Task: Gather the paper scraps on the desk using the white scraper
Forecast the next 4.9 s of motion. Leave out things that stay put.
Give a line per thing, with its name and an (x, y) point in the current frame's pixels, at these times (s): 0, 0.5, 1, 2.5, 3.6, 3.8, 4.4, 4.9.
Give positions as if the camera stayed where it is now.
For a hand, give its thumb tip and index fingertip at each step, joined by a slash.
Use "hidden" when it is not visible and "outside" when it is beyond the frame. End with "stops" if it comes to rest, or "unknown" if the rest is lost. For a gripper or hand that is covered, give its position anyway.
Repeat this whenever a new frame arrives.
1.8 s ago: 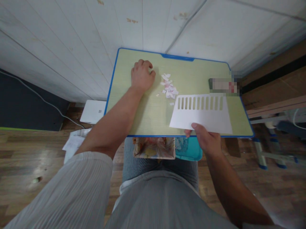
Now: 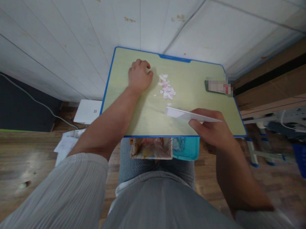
white slotted plastic scraper: (191, 116) (187, 131) (206, 98) (184, 81) (197, 97) (198, 104) (202, 100) (199, 111)
pile of white and pink paper scraps: (166, 88) (166, 88) (166, 88) (165, 101) (165, 96) stops
left hand: (150, 74)/(150, 70) (149, 73)/(150, 70) (150, 73)/(149, 70) (137, 64)/(137, 56) (138, 64)/(136, 61) (141, 61)/(136, 61) (142, 62)/(137, 61) (146, 55)/(137, 61)
right hand: (188, 120)/(186, 123) (184, 133)/(182, 138) (195, 110)/(193, 107) (176, 87)/(178, 102) (183, 100)/(183, 109) (184, 109)/(185, 120) (185, 105)/(181, 118) (185, 120)/(187, 134)

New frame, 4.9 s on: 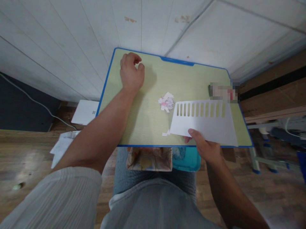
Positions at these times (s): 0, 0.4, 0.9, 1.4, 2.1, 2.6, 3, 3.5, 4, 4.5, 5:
white slotted plastic scraper: (203, 120) (202, 122) (217, 123) (206, 121) (223, 125) (215, 114) (209, 105) (204, 103) (205, 104) (214, 108) (209, 107)
left hand: (148, 57)/(138, 63) (147, 57)/(139, 62) (147, 57)/(138, 62) (146, 61)/(139, 62) (137, 68)/(140, 62) (137, 68)/(140, 62) (144, 66)/(139, 63) (152, 63)/(140, 61) stops
right hand: (188, 128)/(190, 144) (186, 130)/(190, 145) (205, 133)/(210, 138) (192, 130)/(194, 143) (211, 133)/(214, 137) unknown

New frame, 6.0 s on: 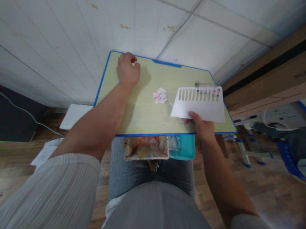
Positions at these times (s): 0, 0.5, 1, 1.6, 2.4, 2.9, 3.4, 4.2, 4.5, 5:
white slotted plastic scraper: (199, 104) (194, 110) (190, 121) (195, 127) (197, 125) (193, 125) (194, 127) (197, 121) (193, 121) (195, 122)
left hand: (135, 65)/(136, 62) (137, 70)/(138, 66) (137, 72)/(139, 69) (137, 72)/(140, 68) (137, 71)/(138, 68) (136, 72)/(139, 66) (136, 71)/(139, 67) (139, 72)/(143, 67) stops
right hand: (187, 111)/(188, 121) (182, 115)/(182, 118) (178, 126)/(180, 120) (178, 131)/(179, 127) (182, 129)/(180, 125) (180, 132)/(180, 126) (180, 133)/(180, 129) (180, 125)/(178, 134) (178, 127)/(178, 130) (180, 129)/(181, 129)

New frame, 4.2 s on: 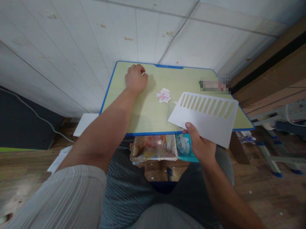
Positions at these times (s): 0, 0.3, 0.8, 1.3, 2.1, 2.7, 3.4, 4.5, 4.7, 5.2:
white slotted plastic scraper: (205, 117) (200, 117) (202, 119) (203, 120) (204, 91) (217, 108) (217, 104) (197, 73) (205, 80) (218, 95)
right hand: (186, 123)/(185, 133) (184, 125)/(185, 129) (187, 127)/(187, 127) (189, 128)/(191, 131) (191, 98)/(193, 101) (204, 118)/(209, 118) (204, 111)/(207, 111) (186, 83)/(187, 86) (191, 91)/(194, 98) (203, 104)/(205, 108)

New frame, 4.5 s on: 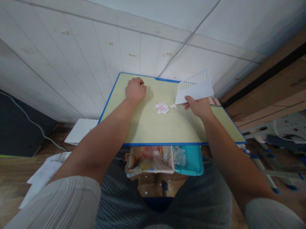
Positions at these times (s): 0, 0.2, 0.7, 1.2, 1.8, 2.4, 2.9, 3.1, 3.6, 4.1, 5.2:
white slotted plastic scraper: (194, 88) (201, 95) (213, 110) (209, 113) (206, 120) (207, 117) (182, 85) (180, 87) (191, 92) (181, 100) (180, 85)
left hand: (140, 88)/(143, 85) (141, 88)/(144, 85) (142, 88)/(145, 84) (141, 87)/(144, 85) (141, 87)/(144, 84) (141, 88)/(145, 84) (143, 88)/(145, 86) (142, 87)/(144, 85) (142, 87)/(144, 85) (137, 83)/(139, 80) (140, 87)/(144, 84)
right hand: (184, 97)/(185, 99) (188, 104)/(192, 110) (200, 117)/(202, 121) (197, 120)/(200, 125) (200, 127)/(203, 119) (199, 123)/(204, 126) (176, 94)/(179, 97) (177, 94)/(179, 93) (186, 104)/(190, 105) (173, 108)/(174, 112) (172, 98)/(175, 102)

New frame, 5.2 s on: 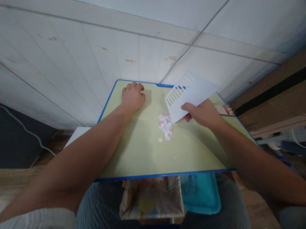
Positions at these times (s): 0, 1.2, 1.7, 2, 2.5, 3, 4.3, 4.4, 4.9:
white slotted plastic scraper: (188, 96) (181, 124) (185, 127) (185, 107) (183, 130) (183, 136) (180, 144) (178, 148) (183, 126)
right hand: (178, 111)/(181, 115) (177, 146)/(185, 146) (192, 149)/(195, 147) (172, 132)/(180, 133) (191, 150)/(193, 147) (197, 156)/(192, 149) (194, 166)/(193, 157) (194, 168)/(194, 160) (191, 148)/(189, 139)

